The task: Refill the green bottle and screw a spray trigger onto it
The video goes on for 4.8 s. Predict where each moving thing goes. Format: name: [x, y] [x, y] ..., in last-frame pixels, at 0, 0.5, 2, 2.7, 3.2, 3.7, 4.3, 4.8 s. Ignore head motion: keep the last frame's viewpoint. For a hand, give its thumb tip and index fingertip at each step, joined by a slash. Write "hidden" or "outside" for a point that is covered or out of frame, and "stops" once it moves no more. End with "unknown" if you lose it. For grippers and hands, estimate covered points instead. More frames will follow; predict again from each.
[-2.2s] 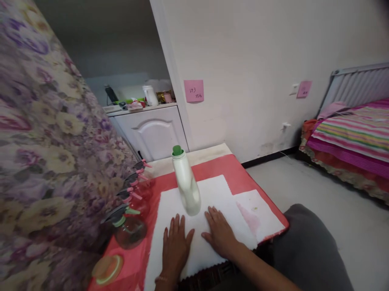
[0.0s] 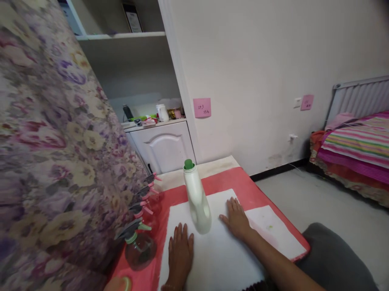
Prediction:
left hand: [189, 237]/[185, 226] [186, 215]/[181, 208] [203, 261]/[199, 243] [191, 249]/[185, 235] [190, 244]/[184, 231] stops
right hand: [222, 215]/[229, 202] [215, 207]/[223, 197] [216, 259]/[218, 236] [220, 241]/[225, 222] [219, 238]/[224, 219] [223, 223]/[229, 208] [223, 219]/[231, 204] [224, 223]/[231, 206]

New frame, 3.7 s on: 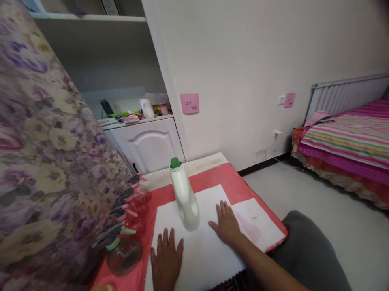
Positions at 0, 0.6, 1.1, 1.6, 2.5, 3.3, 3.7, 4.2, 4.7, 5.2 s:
left hand: [177, 244]/[172, 231] [178, 243]/[171, 229] [178, 243]/[172, 229] [179, 242]/[172, 229] [186, 243]/[177, 233] [249, 240]/[254, 243] [257, 265]/[258, 258] [243, 248]/[245, 252] [229, 246]/[224, 248] [248, 253]/[248, 249]
right hand: [211, 221]/[218, 205] [211, 217]/[220, 201] [213, 221]/[220, 203] [217, 225]/[224, 205] [262, 207]/[259, 200] [262, 209]/[260, 204] stops

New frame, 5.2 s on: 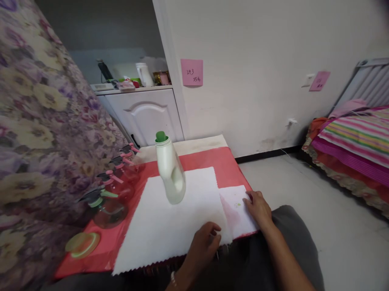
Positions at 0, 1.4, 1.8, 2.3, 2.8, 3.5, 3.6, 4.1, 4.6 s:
left hand: [217, 235]/[219, 231] [233, 206]/[227, 190] [239, 204]/[232, 188] [249, 206]/[244, 187] [261, 218]/[259, 195] [198, 229]/[194, 211] [197, 229]/[195, 212] [181, 238]/[179, 226] [171, 245]/[167, 229]
right hand: [246, 198]/[247, 194] [253, 191]/[250, 185] [255, 189]/[251, 184] [262, 186]/[261, 181] [260, 188]/[260, 182] [207, 225]/[203, 214] [201, 234]/[196, 222] [201, 235]/[197, 226] [196, 232]/[194, 223]

